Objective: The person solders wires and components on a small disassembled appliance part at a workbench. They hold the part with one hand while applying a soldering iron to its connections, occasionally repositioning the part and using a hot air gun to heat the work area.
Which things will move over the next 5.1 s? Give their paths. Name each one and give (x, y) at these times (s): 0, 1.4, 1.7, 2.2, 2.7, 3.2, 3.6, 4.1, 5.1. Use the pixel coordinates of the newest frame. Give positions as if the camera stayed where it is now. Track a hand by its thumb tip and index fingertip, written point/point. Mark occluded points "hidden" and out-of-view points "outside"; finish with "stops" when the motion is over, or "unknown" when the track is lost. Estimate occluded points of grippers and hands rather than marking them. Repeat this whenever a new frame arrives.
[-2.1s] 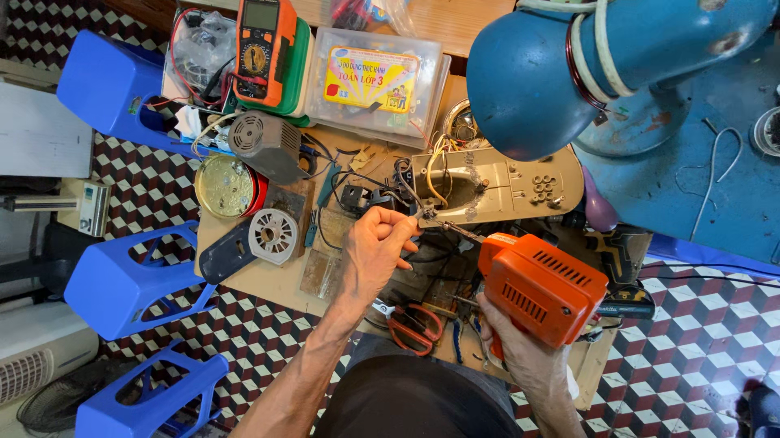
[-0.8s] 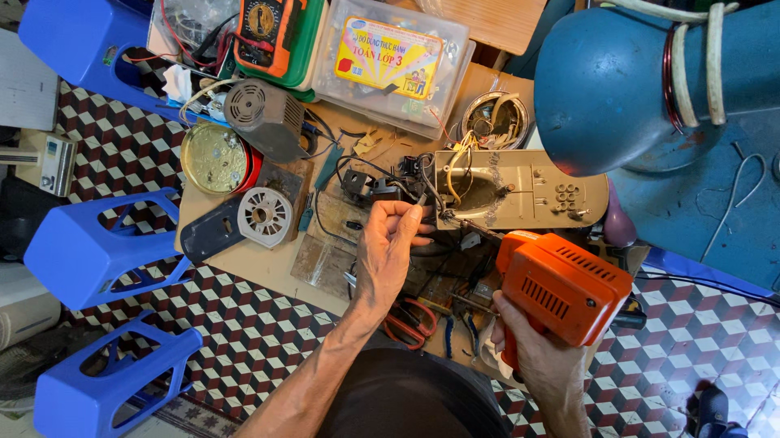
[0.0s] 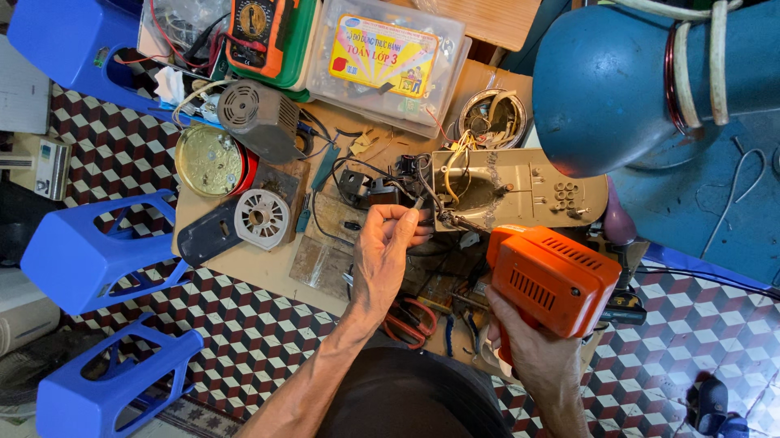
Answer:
orange soldering gun: (551, 281) (559, 290) (554, 272) (550, 269) (551, 272) (554, 266) (544, 249) (542, 246) (551, 252)
thin black wire: (418, 203) (418, 206) (436, 210) (426, 200) (426, 200) (426, 194) (424, 182) (422, 186) (425, 189)
left hand: (410, 215)/(412, 217) (414, 221)/(409, 215) (428, 204)/(422, 197) (412, 191)/(407, 188) (411, 191)/(408, 189) (417, 185)/(413, 183) (413, 190)/(411, 189) (410, 195)/(409, 195) (413, 200)/(411, 199)
right hand: (496, 298)/(497, 292) (500, 302)/(498, 299) (496, 289)/(496, 295) (495, 288)/(493, 290) (494, 291)/(491, 299) (495, 281)/(493, 284) (490, 264)/(493, 262) (487, 261)/(489, 259) (493, 268)/(494, 265)

